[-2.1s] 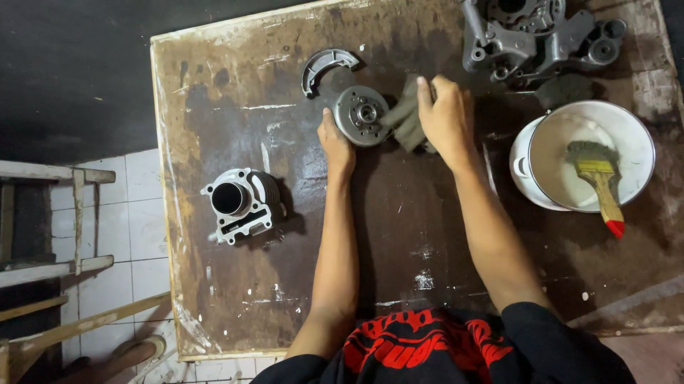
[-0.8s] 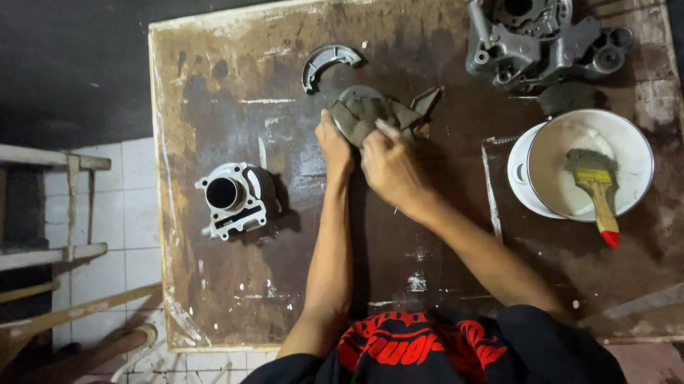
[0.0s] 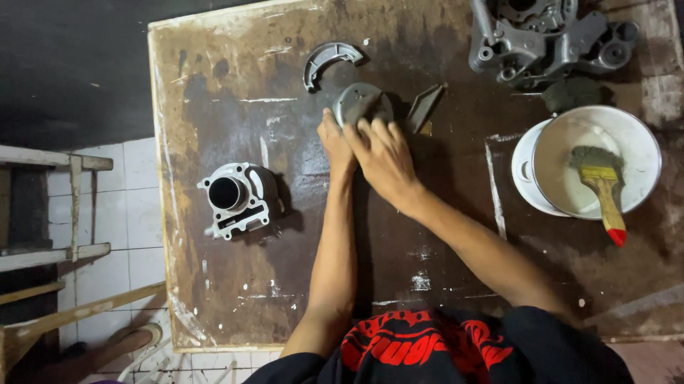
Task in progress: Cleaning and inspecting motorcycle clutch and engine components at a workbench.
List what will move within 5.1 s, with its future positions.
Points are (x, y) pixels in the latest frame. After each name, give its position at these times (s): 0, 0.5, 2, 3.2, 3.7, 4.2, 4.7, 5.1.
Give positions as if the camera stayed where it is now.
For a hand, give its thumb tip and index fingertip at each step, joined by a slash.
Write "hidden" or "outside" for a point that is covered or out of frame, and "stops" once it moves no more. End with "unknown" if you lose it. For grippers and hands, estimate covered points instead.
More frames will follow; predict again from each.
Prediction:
round metal flywheel drum: (362, 109) (363, 92) (359, 94) (361, 97) (365, 99) (370, 100) (364, 99) (364, 97)
olive cloth rag: (370, 111) (365, 98) (400, 95) (539, 180) (538, 215) stops
folded dark sandpaper piece: (424, 108) (424, 108) (424, 108) (424, 108) (423, 100) (393, 74) (373, 75) (371, 67)
left hand: (327, 109)/(353, 112) (335, 95)/(336, 94) (321, 95)/(347, 94) (323, 93)/(348, 91) (326, 94)/(353, 95) (330, 93)/(356, 88) stops
right hand: (366, 144)/(349, 121) (360, 138)/(351, 116) (386, 118)/(376, 104) (540, 177)/(542, 170) (413, 103)/(431, 81) (406, 87)/(399, 77) (372, 108)/(368, 94) (363, 115)/(366, 89)

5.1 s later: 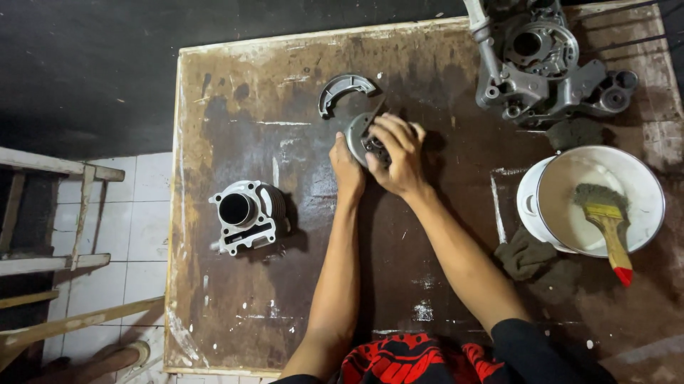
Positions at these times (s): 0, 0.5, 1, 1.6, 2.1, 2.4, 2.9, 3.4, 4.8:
folded dark sandpaper piece: (374, 117) (373, 120) (368, 124) (369, 131) (374, 122) (374, 121) (377, 117) (371, 130) (372, 128)
right hand: (367, 156)/(371, 133) (359, 163)/(367, 138) (363, 161)/(369, 145) (359, 168)/(368, 149) (361, 163)/(370, 141) (358, 164)/(368, 139) (354, 165)/(371, 129) (359, 173)/(365, 147) (360, 159)/(371, 137)

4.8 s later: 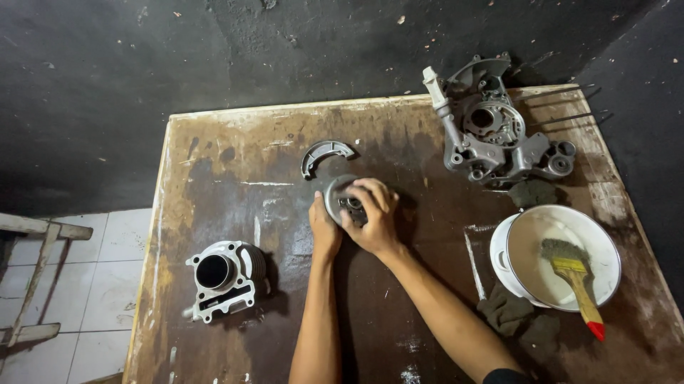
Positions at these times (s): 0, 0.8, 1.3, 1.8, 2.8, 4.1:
folded dark sandpaper piece: (351, 187) (341, 192) (347, 187) (352, 192) (349, 196) (351, 170)
left hand: (317, 194)/(341, 194) (314, 192)/(337, 191) (315, 196)/(338, 192) (324, 196)/(322, 212) (122, 285)/(117, 266) (168, 243)/(166, 232)
right hand: (340, 214)/(349, 194) (337, 221)/(344, 203) (339, 228)/(346, 194) (342, 230)/(345, 203) (339, 239)/(342, 208) (340, 217)/(342, 193)

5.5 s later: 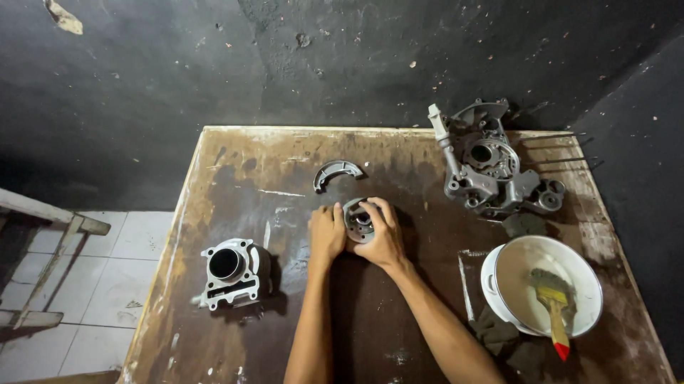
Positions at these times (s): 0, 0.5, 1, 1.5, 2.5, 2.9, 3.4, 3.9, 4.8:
left hand: (338, 207)/(337, 212) (352, 209)/(357, 197) (345, 209)/(352, 201) (334, 208)/(347, 206) (326, 211)/(336, 210) (325, 208)/(342, 208) (325, 208)/(337, 206) (327, 207)/(346, 208) (327, 206)/(343, 207)
right hand: (352, 235)/(363, 203) (352, 222)/(374, 194) (349, 229)/(363, 206) (349, 232)/(362, 205) (344, 239)/(354, 212) (350, 228)/(361, 203) (347, 235)/(355, 209) (346, 233)/(356, 207) (349, 227)/(361, 204)

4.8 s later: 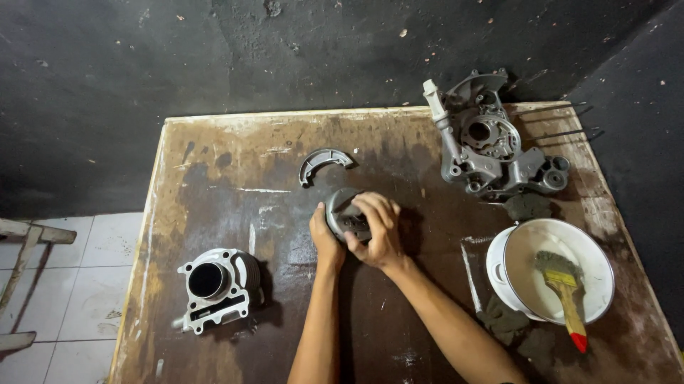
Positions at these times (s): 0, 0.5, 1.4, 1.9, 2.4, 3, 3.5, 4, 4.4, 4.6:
right hand: (347, 232)/(357, 203) (353, 228)/(360, 200) (349, 231)/(357, 206) (346, 239)/(350, 217) (355, 225)/(358, 202) (353, 225)/(357, 205) (349, 236)/(351, 209) (351, 239)/(350, 211) (353, 233)/(354, 205) (352, 231)/(355, 207)

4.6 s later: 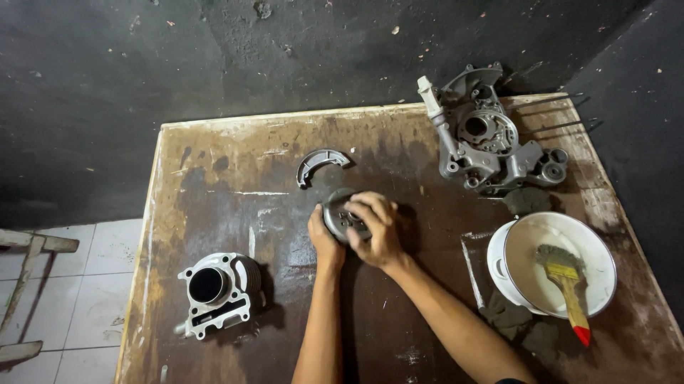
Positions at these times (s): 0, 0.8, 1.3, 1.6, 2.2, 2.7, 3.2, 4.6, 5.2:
right hand: (348, 230)/(351, 206) (338, 248)/(345, 212) (342, 239)/(349, 210) (344, 232)/(351, 206) (337, 239)/(353, 201) (342, 241)/(348, 209) stops

